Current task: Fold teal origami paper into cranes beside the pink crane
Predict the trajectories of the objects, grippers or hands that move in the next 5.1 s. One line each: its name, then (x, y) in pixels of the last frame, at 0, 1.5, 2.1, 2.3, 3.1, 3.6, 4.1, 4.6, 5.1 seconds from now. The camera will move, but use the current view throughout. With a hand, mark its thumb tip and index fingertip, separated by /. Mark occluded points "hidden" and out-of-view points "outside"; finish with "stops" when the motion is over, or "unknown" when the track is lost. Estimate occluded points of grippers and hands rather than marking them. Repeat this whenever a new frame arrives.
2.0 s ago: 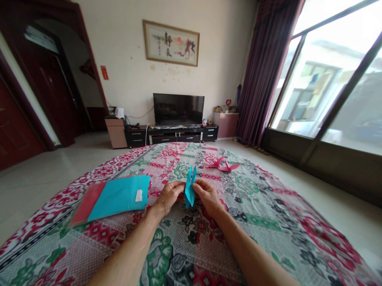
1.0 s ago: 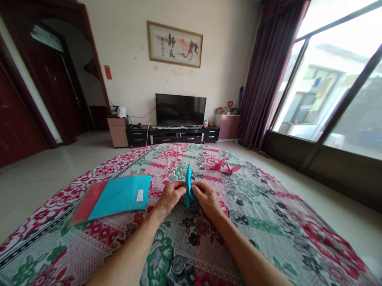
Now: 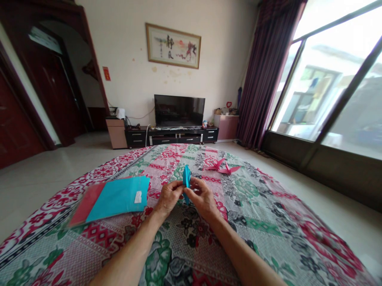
folded teal origami paper: (187, 182) (185, 177) (186, 178) (188, 180) (189, 187) (189, 191) (184, 190) (182, 194) (184, 198)
left hand: (186, 186)/(189, 183) (186, 182)/(188, 180) (187, 182)/(188, 181) (187, 183)/(187, 183) (189, 185)/(187, 179) (187, 183)/(188, 184) (184, 181)/(183, 185) (184, 180)/(180, 186) (182, 178)/(178, 188)
right hand: (187, 189)/(188, 180) (188, 189)/(187, 181) (189, 188)/(187, 180) (190, 187)/(188, 181) (190, 186)/(187, 180) (189, 186)/(188, 182) (183, 194)/(184, 188) (182, 198)/(182, 195) (184, 193)/(184, 196)

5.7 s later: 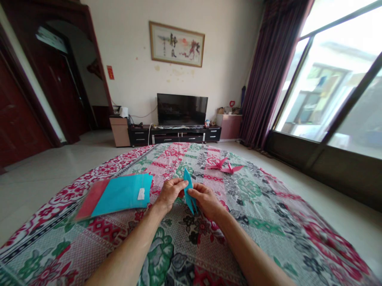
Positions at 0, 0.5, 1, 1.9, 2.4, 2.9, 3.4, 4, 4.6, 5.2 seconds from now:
folded teal origami paper: (189, 191) (190, 192) (188, 192) (184, 180) (200, 181) (199, 185) (198, 187) (198, 188) (195, 189) (192, 190)
left hand: (188, 181)/(187, 186) (186, 179)/(186, 175) (186, 180)/(185, 170) (182, 177)/(178, 176) (194, 193)/(195, 187) (194, 189)/(195, 184) (194, 191)/(198, 188) (194, 194)/(198, 188) (194, 194)/(197, 190) (194, 186)/(192, 191)
right hand: (189, 189)/(188, 191) (189, 189)/(188, 191) (188, 191)/(188, 192) (193, 187)/(193, 179) (202, 179)/(203, 182) (200, 181)/(200, 183) (198, 183)/(198, 184) (197, 184)/(196, 185) (196, 184)/(195, 185) (195, 184)/(192, 185)

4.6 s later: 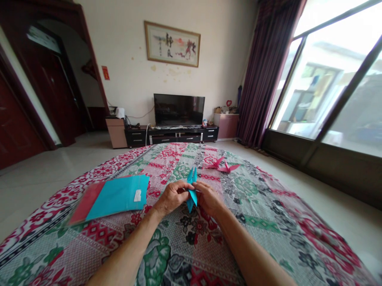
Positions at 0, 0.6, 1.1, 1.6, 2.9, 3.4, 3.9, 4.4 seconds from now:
folded teal origami paper: (192, 189) (189, 190) (187, 190) (186, 192) (185, 192) (185, 198) (184, 203) (187, 194)
left hand: (191, 194)/(193, 190) (190, 185)/(189, 191) (189, 184)/(186, 185) (188, 183)/(185, 185) (188, 182)/(184, 176) (188, 183)/(185, 189) (187, 183)/(181, 189) (185, 180)/(185, 182)
right hand: (193, 184)/(192, 185) (192, 183)/(189, 185) (192, 183)/(187, 186) (189, 188)/(184, 186) (188, 187)/(183, 188) (186, 192)/(185, 195) (185, 190)/(187, 199) (187, 187)/(185, 190)

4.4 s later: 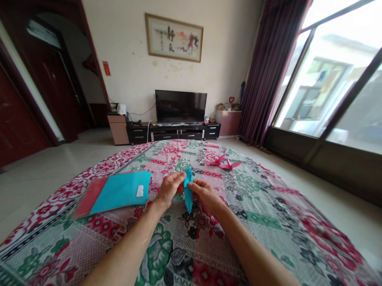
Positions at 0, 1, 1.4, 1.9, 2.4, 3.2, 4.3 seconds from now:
folded teal origami paper: (189, 190) (194, 185) (195, 177) (193, 174) (197, 176) (196, 181) (192, 181)
left hand: (187, 176)/(188, 178) (187, 183)/(195, 179) (191, 182)/(192, 181) (186, 179)/(188, 180) (193, 186)/(193, 185) (194, 189)/(198, 186) (193, 184)/(191, 184)
right hand: (189, 183)/(187, 186) (194, 181)/(193, 173) (196, 179)/(194, 178) (192, 180)/(192, 182) (195, 178)/(196, 181) (196, 180)/(195, 179) (192, 186)/(188, 185)

